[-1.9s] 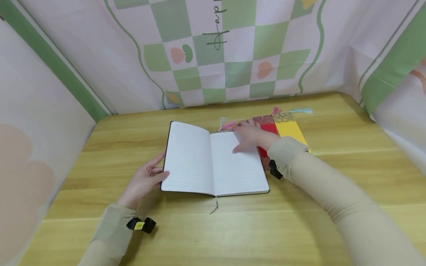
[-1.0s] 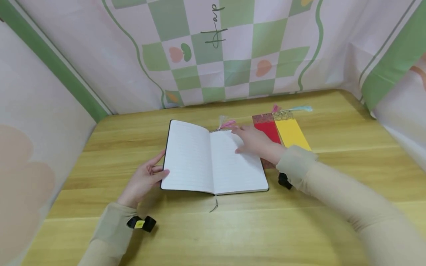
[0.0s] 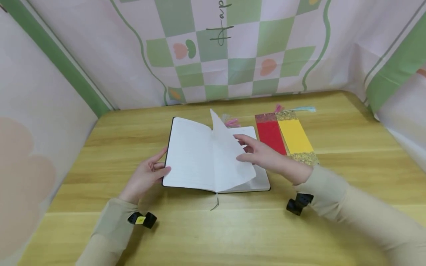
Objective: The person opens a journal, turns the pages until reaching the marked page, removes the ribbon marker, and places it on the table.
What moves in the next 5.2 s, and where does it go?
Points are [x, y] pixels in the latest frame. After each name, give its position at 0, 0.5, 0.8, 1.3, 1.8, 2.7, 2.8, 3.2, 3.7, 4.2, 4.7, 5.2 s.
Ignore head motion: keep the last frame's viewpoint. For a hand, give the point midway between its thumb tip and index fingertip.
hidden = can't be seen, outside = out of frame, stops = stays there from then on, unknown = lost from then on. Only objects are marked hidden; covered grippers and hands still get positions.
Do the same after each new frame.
right hand: [243, 146] [221, 152] [212, 161] [207, 164] [235, 156] [245, 140] [245, 141] [245, 147] [249, 147] [248, 139] [221, 153] [209, 170]

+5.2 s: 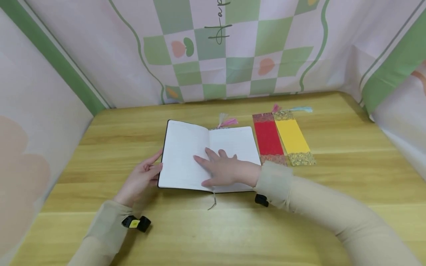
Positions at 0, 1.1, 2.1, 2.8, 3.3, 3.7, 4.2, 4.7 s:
right hand: [206, 169] [239, 146] [245, 142] [245, 134] [214, 153] [205, 167] [223, 159] [235, 147]

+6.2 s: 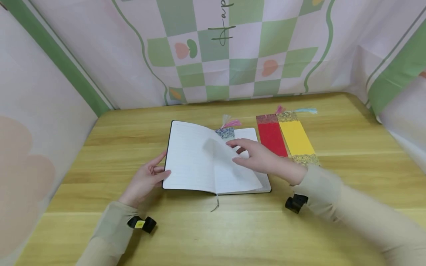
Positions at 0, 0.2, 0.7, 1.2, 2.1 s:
pale blue bookmark with patterned ends: [226, 135] [226, 135] [226, 135] [226, 135] [227, 159]
right hand: [238, 152] [232, 147] [206, 172] [199, 178] [249, 135]

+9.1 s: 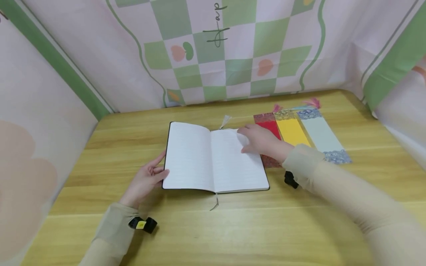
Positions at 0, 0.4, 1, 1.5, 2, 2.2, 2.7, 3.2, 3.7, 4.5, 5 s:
right hand: [249, 141] [252, 147] [224, 144] [206, 172] [207, 173] [220, 166] [240, 145] [246, 138] [248, 143] [251, 139] [234, 137]

